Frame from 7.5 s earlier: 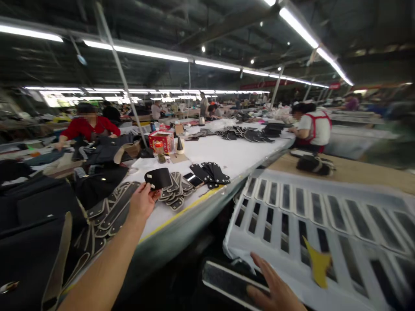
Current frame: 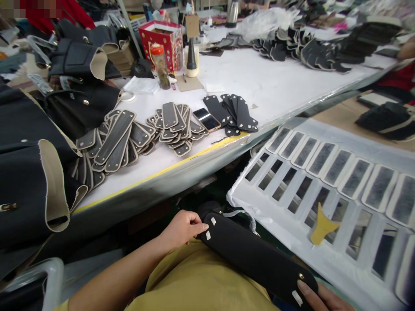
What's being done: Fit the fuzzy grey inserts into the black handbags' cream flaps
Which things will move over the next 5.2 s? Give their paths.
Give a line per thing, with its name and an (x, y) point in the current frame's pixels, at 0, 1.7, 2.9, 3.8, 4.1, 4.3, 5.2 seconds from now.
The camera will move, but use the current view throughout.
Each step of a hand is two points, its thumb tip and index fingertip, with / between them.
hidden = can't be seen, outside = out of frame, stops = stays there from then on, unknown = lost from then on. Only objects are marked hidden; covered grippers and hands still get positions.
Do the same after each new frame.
black studded leather panel: (258, 259) (253, 257) (262, 262) (276, 281) (264, 262) (265, 262) (259, 253)
black handbag with wrapped handle: (220, 218) (229, 220) (260, 236) (273, 244) (263, 237) (263, 233) (279, 240)
left hand: (209, 225)/(201, 233) (208, 224)/(201, 234) (235, 267)/(231, 250) (234, 265)/(232, 250) (236, 262)/(238, 247) (236, 261)/(250, 242) (281, 295)/(302, 285)

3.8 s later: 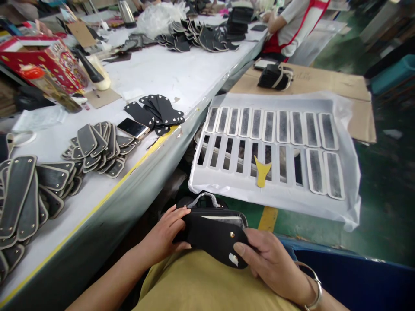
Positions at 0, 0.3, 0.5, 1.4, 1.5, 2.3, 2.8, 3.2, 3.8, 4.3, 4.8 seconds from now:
black studded leather panel: (213, 237) (208, 227) (209, 227) (202, 223) (203, 224) (208, 230) (207, 231) (205, 227) (204, 225) (207, 229) (212, 233)
black handbag with wrapped handle: (206, 210) (203, 208) (203, 205) (216, 203) (218, 204) (227, 209) (226, 209) (222, 206) (217, 201) (221, 206) (215, 213)
left hand: (188, 245)/(183, 234) (188, 242)/(186, 229) (188, 240)/(194, 218) (228, 243)/(238, 226) (232, 242)/(244, 227) (241, 244)/(245, 230) (241, 245)/(245, 230) (239, 242)/(245, 227) (237, 242)/(244, 223) (239, 245)/(245, 230) (209, 251)/(218, 223)
right hand: (236, 239)/(247, 256) (240, 225)/(251, 239) (240, 224)/(255, 238) (250, 227)/(257, 242) (249, 227)/(258, 241) (261, 239)/(262, 247) (250, 236)/(256, 243) (250, 229)/(256, 237) (245, 217)/(245, 216) (252, 233)/(246, 219) (249, 240)/(247, 215)

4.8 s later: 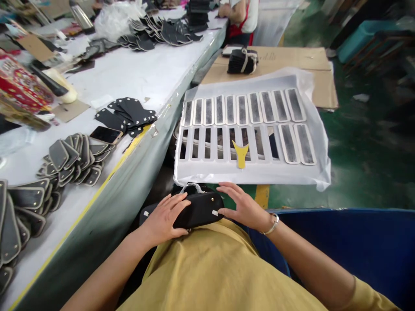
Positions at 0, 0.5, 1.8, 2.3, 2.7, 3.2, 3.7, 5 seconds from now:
black studded leather panel: (187, 213) (181, 213) (171, 211) (162, 214) (160, 215) (160, 214) (161, 214) (165, 215)
black handbag with wrapped handle: (188, 194) (179, 204) (161, 196) (149, 199) (145, 206) (145, 201) (142, 206) (162, 231)
left hand: (187, 229)/(192, 203) (179, 228)/(181, 207) (131, 222)/(133, 228) (129, 219)/(134, 226) (130, 218)/(132, 228) (134, 220)/(134, 229) (118, 214)/(131, 217) (141, 219)/(146, 213)
right hand: (219, 211)/(216, 191) (206, 223)/(198, 201) (176, 225)/(168, 198) (163, 226)/(157, 201) (160, 227)/(156, 201) (155, 228)/(146, 205) (154, 228)/(143, 211) (174, 220)/(174, 206)

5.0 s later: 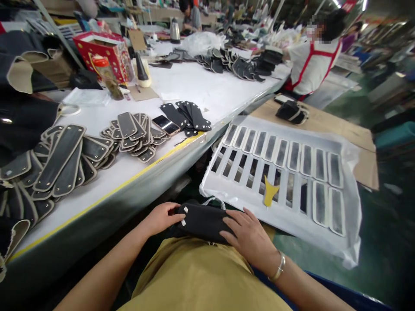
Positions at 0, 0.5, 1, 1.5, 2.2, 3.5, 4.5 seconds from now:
black studded leather panel: (209, 222) (214, 226) (217, 227) (214, 223) (218, 227) (210, 229) (210, 219)
black handbag with wrapped handle: (202, 237) (213, 241) (215, 245) (212, 241) (217, 245) (212, 214) (208, 234)
left hand: (186, 215)/(185, 210) (192, 215)/(189, 207) (191, 218)/(191, 208) (206, 229)/(208, 202) (186, 216)/(184, 208) (207, 217)/(209, 212) (205, 231)/(207, 205)
right hand: (221, 232)/(220, 218) (234, 227)/(233, 214) (248, 233)/(245, 220) (221, 238)/(224, 211) (261, 234)/(255, 222) (214, 218)/(214, 216) (215, 230)/(219, 207)

